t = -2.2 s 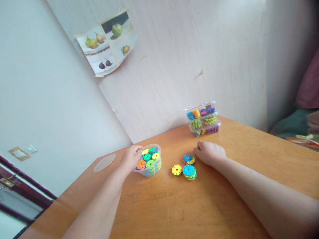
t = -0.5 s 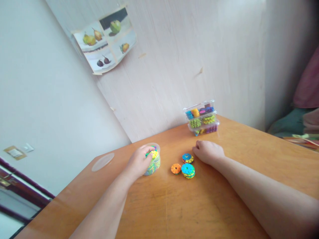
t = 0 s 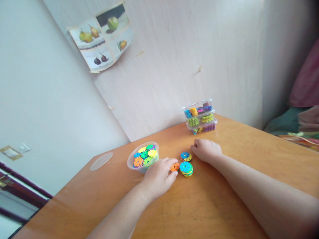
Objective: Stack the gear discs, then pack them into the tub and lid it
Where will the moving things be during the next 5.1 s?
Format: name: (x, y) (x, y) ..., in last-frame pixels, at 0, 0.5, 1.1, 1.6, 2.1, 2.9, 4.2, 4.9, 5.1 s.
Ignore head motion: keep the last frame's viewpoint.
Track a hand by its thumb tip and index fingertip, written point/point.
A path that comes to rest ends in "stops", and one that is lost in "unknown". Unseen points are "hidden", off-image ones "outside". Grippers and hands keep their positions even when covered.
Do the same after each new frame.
orange gear disc: (174, 167) (174, 167) (144, 153) (145, 154) (147, 155) hidden hidden (145, 155) (145, 155)
orange gear disc: hidden hidden (175, 167) (175, 167) (175, 167) (175, 167) (175, 167) (173, 166) (163, 160)
left hand: (176, 173)/(180, 165) (176, 172)/(179, 163) (145, 154)/(146, 150) (143, 155)/(147, 151) (143, 156)/(148, 155) (145, 148)/(147, 148) (159, 160)/(163, 155) (175, 171)/(178, 161) (163, 163)/(166, 153)

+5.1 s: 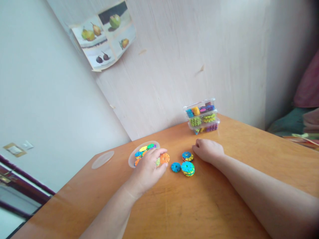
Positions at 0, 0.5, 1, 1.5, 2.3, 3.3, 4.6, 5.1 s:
orange gear disc: (164, 159) (148, 160) (148, 161) (148, 161) (148, 161) (148, 161) hidden hidden
blue gear disc: (175, 167) (175, 167) (176, 167) (161, 159) (139, 164) stops
green gear disc: hidden hidden hidden (176, 167) (176, 168) (175, 176) (148, 161) (145, 167)
left hand: (165, 163)/(167, 152) (147, 154)/(147, 150) (177, 173)/(180, 165) (163, 164)/(165, 154) (176, 174)/(179, 167) (178, 181)/(177, 174) (146, 153)/(147, 153) (177, 170)/(181, 166)

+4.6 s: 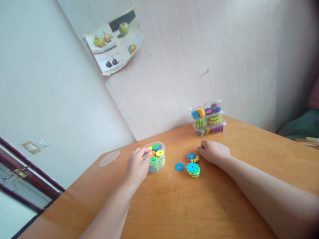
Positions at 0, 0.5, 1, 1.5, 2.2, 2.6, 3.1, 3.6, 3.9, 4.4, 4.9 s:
clear round plastic tub: (154, 159) (154, 159) (154, 159) (154, 159) (154, 159) (154, 159) (151, 166) (158, 170) stops
green gear disc: (154, 161) (152, 168) stops
blue gear disc: (179, 167) (181, 167) (178, 171) (172, 179) (159, 156) stops
blue gear disc: (192, 157) (192, 157) (192, 157) (192, 157) (192, 157) (192, 157) (192, 157) (193, 156) (183, 150) (157, 175) (161, 174)
left hand: (151, 153)/(152, 153) (182, 171)/(186, 166) (182, 175)/(177, 171) (172, 173)/(169, 173) (147, 148)/(148, 148) (140, 155)/(141, 152) (141, 168)/(139, 162) (127, 179)/(130, 175) (117, 158)/(124, 158) (130, 161)/(138, 165) (133, 160)/(140, 166)
right hand: (200, 148)/(204, 151) (200, 148)/(203, 151) (200, 148)/(203, 151) (199, 148)/(204, 153) (199, 148)/(204, 152) (190, 152)/(194, 153) (190, 159)/(192, 156) (191, 158)/(192, 157) (182, 154)/(181, 150) (155, 178)/(154, 175) (161, 164)/(162, 165)

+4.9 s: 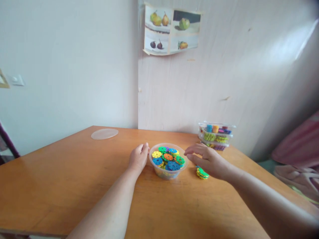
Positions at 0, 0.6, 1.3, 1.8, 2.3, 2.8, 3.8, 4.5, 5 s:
yellow gear disc: (202, 163) (202, 163) (202, 163) (202, 163) (202, 161) (204, 159) (179, 160) (179, 160) hidden
purple gear disc: hidden hidden hidden (198, 160) (198, 160) (198, 160) hidden (198, 155) (180, 159)
right hand: (188, 156)/(184, 158) (202, 164)/(203, 167) (201, 166)/(203, 168) (204, 160)/(205, 162) (199, 161)/(202, 160) (201, 164)/(202, 160) (191, 149)/(188, 149) (198, 157)/(198, 156) (185, 156)/(184, 151)

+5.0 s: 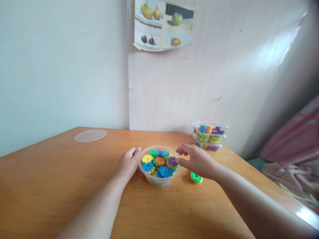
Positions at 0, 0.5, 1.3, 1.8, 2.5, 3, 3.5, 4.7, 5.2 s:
orange gear disc: (194, 163) (194, 161) (161, 161) (161, 161) (161, 161) hidden hidden hidden hidden
green gear disc: hidden hidden hidden (192, 162) (163, 154) (160, 160) stops
blue gear disc: hidden hidden hidden hidden hidden (194, 166) (193, 164) (167, 153) (167, 153)
right hand: (177, 160)/(177, 154) (192, 165)/(194, 164) (163, 159)/(164, 152) (190, 164)/(192, 161) (162, 158)/(163, 153) (189, 161)/(192, 159) (192, 165)/(195, 162) (190, 159)/(196, 160) (197, 169)/(201, 171)

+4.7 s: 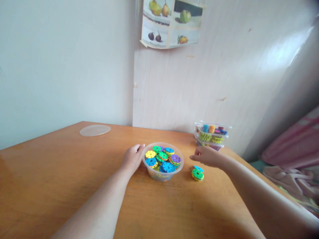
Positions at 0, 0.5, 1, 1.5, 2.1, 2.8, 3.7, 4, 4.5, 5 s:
blue gear disc: (199, 169) (203, 170) (179, 156) (172, 165) (167, 166) stops
green gear disc: (197, 174) (197, 174) (197, 174) (197, 174) (197, 173) (197, 172) (169, 150) stops
yellow gear disc: hidden hidden hidden hidden hidden hidden (186, 171) (186, 171) (176, 161) (166, 150)
right hand: (192, 157)/(198, 158) (198, 167)/(203, 169) (184, 152)/(181, 151) (192, 157)/(191, 157) (188, 177)/(171, 170) (196, 177)/(197, 172) (180, 148)/(178, 146) (189, 171)/(188, 164) (190, 163)/(190, 167) (169, 149)/(171, 152)

